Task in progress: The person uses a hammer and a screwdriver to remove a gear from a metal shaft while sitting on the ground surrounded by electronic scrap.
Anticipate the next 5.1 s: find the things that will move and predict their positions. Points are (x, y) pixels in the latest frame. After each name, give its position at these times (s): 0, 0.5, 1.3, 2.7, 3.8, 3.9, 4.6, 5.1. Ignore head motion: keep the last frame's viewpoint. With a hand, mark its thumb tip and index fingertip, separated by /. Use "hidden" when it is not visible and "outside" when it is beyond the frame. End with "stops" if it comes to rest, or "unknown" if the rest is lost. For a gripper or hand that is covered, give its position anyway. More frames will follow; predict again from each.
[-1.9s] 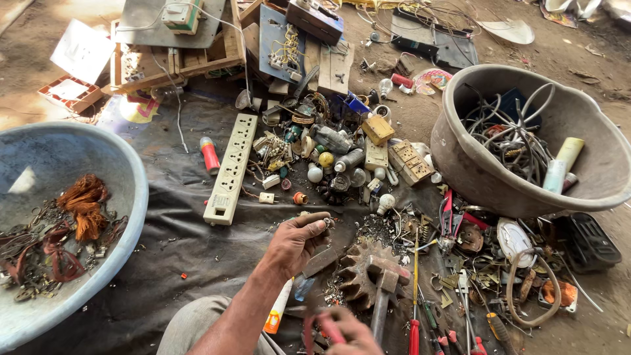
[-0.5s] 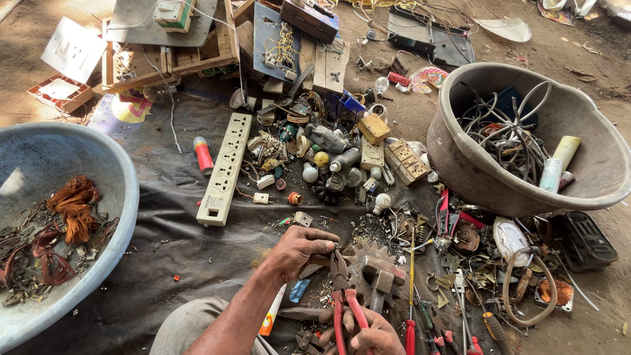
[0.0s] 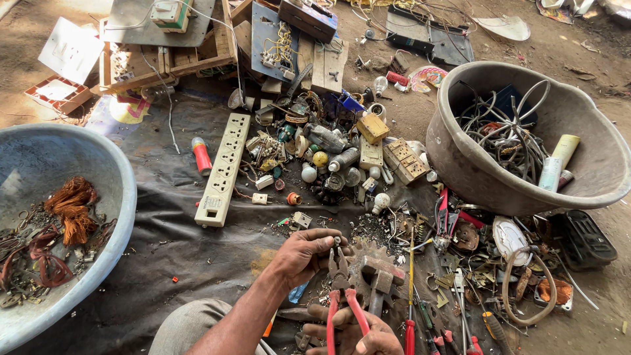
red-handled pliers: (341, 296) (344, 299) (347, 315) (342, 299) (309, 327) (306, 324) (300, 330) (300, 330)
left hand: (331, 237)/(341, 236) (332, 242)/(340, 240) (283, 196)/(291, 195) (339, 241)/(346, 246) (333, 246)/(345, 224) (335, 254)/(350, 227) (330, 231)/(333, 233) (335, 237)/(339, 239)
right hand: (364, 343)/(331, 317) (369, 348)/(342, 325) (362, 350)/(345, 334) (352, 350)/(345, 334) (312, 345)/(309, 327) (310, 332)/(311, 310) (406, 268)/(411, 259) (400, 271)/(409, 263)

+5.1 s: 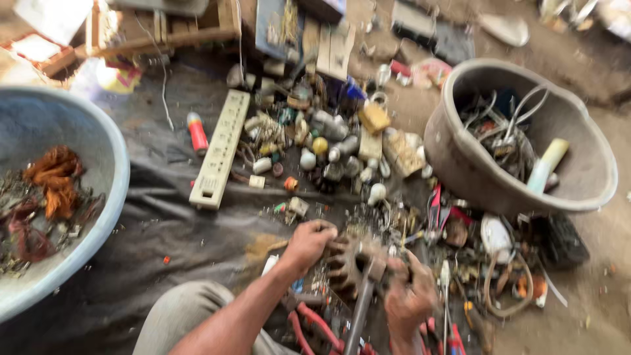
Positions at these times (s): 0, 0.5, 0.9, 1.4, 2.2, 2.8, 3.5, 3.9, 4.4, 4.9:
left hand: (334, 231)/(337, 232) (334, 240)/(338, 240) (334, 246)/(337, 245) (356, 266)/(357, 268) (355, 270)/(358, 270) (348, 260)/(349, 264) (354, 270)/(355, 265) (358, 264)/(359, 269) (359, 265)/(366, 259) (339, 236)/(340, 223)
right hand: (397, 266)/(406, 259) (378, 274)/(382, 269) (376, 281)/(384, 271) (362, 278)/(367, 269) (358, 282)/(364, 261) (359, 280)/(367, 261) (356, 281)/(363, 261) (359, 280)/(354, 270) (362, 274)/(364, 263) (390, 268)/(391, 259)

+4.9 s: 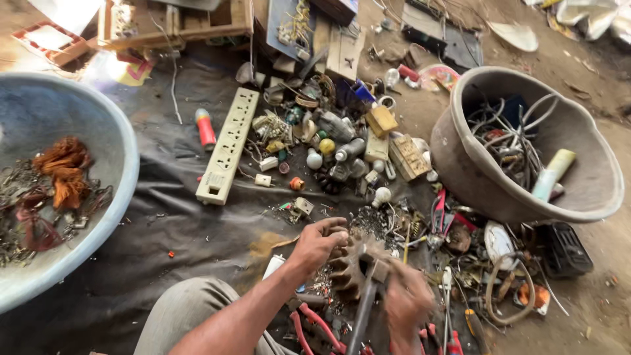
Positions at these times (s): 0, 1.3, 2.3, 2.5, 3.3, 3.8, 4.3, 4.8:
metal-handled hammer: (375, 276) (375, 276) (375, 276) (375, 276) (403, 279) (404, 266) (399, 270) (392, 272)
small metal part: hidden (366, 268) (362, 254) (365, 252) (349, 255) stops
left hand: (344, 234)/(346, 221) (360, 267)/(364, 266) (356, 257)/(359, 252) (354, 253)/(361, 250) (352, 270)/(353, 251) (353, 269)/(341, 252) (345, 261)/(342, 254) (346, 264)/(345, 255)
right hand: (394, 268)/(396, 259) (376, 270)/(371, 263) (370, 271)/(366, 270) (376, 273)/(374, 267) (367, 296)/(365, 292) (368, 299)/(388, 278) stops

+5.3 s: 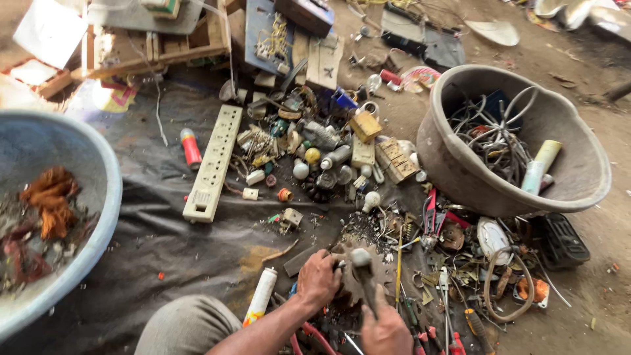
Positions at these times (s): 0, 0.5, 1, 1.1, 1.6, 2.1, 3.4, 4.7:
red-handled pliers: (304, 333) (304, 333) (304, 333) (304, 333) (304, 333) (304, 333) (304, 333) (337, 293)
metal-handled hammer: (364, 273) (366, 274) (366, 275) (376, 274) (371, 273) (380, 270) (372, 277) (372, 277)
small metal part: (341, 264) (342, 267) (342, 268) (342, 266) (343, 266) (347, 262) (361, 273) (338, 243)
left hand: (339, 271)/(340, 259) (337, 274)/(339, 260) (337, 273)/(340, 263) (338, 274)/(339, 263) (340, 274)/(339, 262) (343, 262)/(343, 257) (354, 265)/(359, 267) (333, 230)/(339, 229)
right hand: (367, 311)/(381, 285) (367, 315)/(382, 288) (364, 311)/(381, 290) (373, 312)/(392, 290) (368, 312)/(385, 288) (373, 302)/(381, 294) (366, 284)/(356, 283) (325, 312)/(326, 295)

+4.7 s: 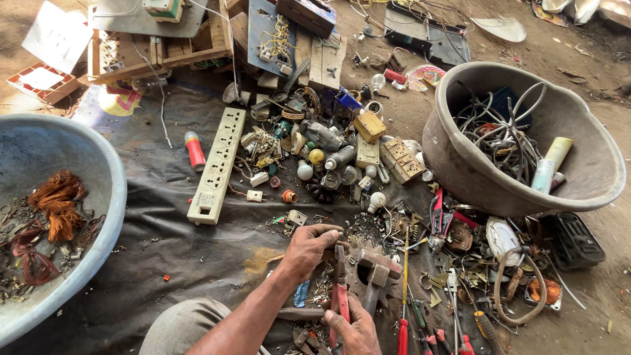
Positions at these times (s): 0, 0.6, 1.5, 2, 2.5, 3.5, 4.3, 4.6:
right hand: (328, 313)/(330, 295) (330, 310)/(336, 295) (336, 310)/(332, 296) (337, 307)/(333, 304) (343, 313)/(331, 295) (337, 315)/(339, 313) (353, 313)/(339, 310) (352, 314)/(342, 314)

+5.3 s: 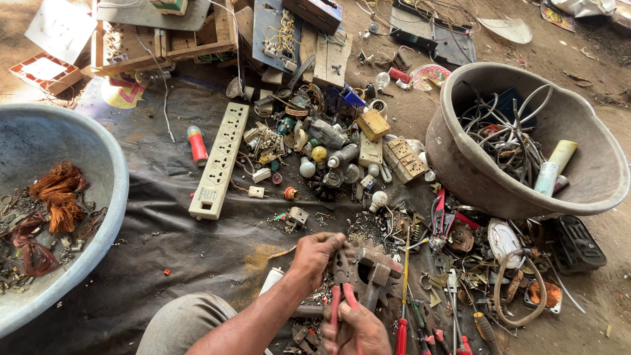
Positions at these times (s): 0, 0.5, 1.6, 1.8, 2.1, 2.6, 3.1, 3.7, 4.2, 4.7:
red-handled pliers: (342, 289) (346, 299) (303, 324) stops
metal-handled hammer: (378, 279) (378, 279) (378, 279) (378, 279) (378, 279) (375, 288) (376, 258) (407, 282) (424, 277) (431, 286)
small metal part: (344, 245) (326, 225) hidden hidden hidden hidden hidden hidden hidden hidden
left hand: (342, 233)/(345, 238) (321, 218)/(327, 226) (325, 242)/(328, 235) (330, 243)/(333, 228) (338, 253)/(340, 241) (336, 266)/(346, 249) (333, 252)/(335, 239) (320, 264)/(336, 258) (327, 249)/(329, 247) (327, 244)/(334, 231)
right hand: (346, 309)/(336, 294) (335, 327)/(341, 324) (361, 277)/(369, 262) (350, 254)/(348, 247) (427, 283)/(436, 276) (358, 293)/(361, 296) (369, 289)/(367, 288) (368, 294)/(366, 296) stops

